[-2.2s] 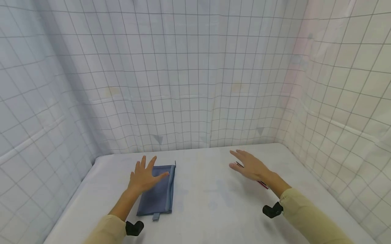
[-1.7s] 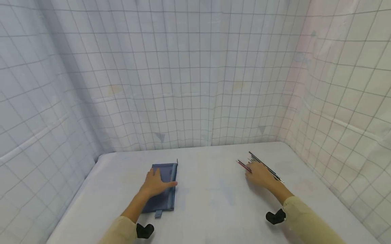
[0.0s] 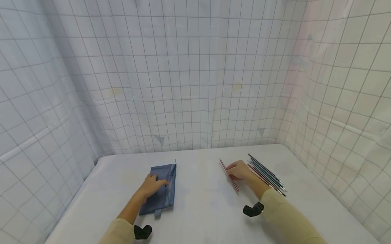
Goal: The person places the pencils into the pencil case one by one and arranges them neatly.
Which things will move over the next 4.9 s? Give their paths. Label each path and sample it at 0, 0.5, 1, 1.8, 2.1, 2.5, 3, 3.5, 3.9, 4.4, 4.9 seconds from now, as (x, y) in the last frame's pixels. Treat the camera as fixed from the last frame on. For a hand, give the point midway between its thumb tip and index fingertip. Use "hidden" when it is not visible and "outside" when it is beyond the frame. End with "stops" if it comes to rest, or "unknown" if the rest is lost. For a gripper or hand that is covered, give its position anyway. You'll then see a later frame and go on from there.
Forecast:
red pencil: (229, 177) (213, 179) (196, 180) (179, 185) (176, 186) (170, 187) hidden hidden hidden hidden hidden
right hand: (220, 171) (204, 174) (188, 175) (172, 180) (168, 178) (165, 179) (170, 173) (174, 172) (180, 170) (189, 167) (201, 165)

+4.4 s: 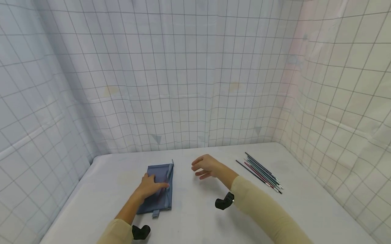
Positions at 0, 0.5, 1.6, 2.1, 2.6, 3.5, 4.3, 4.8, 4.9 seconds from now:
dark pencil with a white end: (252, 174) (252, 174) (252, 174) (252, 174) (251, 173) (247, 167) (234, 168) (227, 169) (226, 169)
right hand: (186, 166) (198, 164) (233, 163) (241, 167) (241, 170) (237, 164) (225, 162) (218, 164) (217, 164)

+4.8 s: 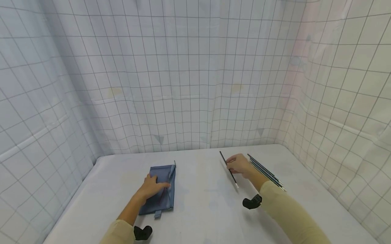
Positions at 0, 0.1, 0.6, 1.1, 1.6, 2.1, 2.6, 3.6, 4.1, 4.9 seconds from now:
dark pencil with a white end: (229, 170) (228, 170) (220, 173) (211, 174) (199, 178) (190, 183) (182, 185) (168, 187) (164, 187) (164, 187)
right hand: (220, 165) (219, 165) (210, 167) (201, 169) (190, 172) (181, 177) (173, 178) (165, 178) (166, 175) (174, 170)

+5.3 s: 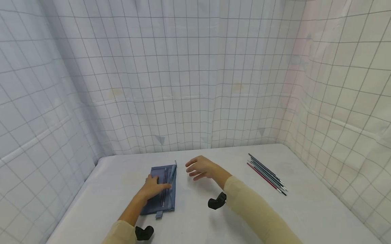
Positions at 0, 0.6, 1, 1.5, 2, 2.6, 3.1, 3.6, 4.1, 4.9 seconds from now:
right hand: (180, 169) (194, 165) (201, 163) (211, 163) (227, 161) (245, 165) (251, 171) (251, 172) (250, 172) (250, 166)

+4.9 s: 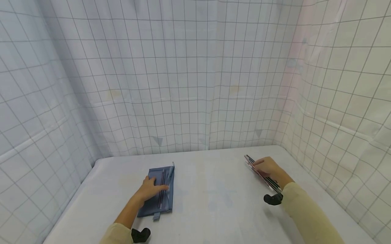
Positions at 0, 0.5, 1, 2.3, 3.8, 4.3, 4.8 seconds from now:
red pencil with a white end: (258, 174) (252, 174) (243, 175) (220, 178) (192, 184) (182, 187) (174, 187)
right hand: (247, 168) (241, 168) (233, 168) (210, 171) (183, 176) (172, 180) (166, 179)

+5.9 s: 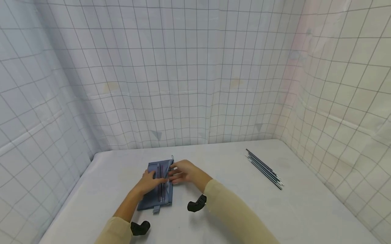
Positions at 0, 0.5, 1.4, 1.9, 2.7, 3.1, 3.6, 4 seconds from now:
right hand: (164, 167) (167, 166) (185, 161) (200, 157) (222, 156) (235, 156) (248, 160) (254, 166)

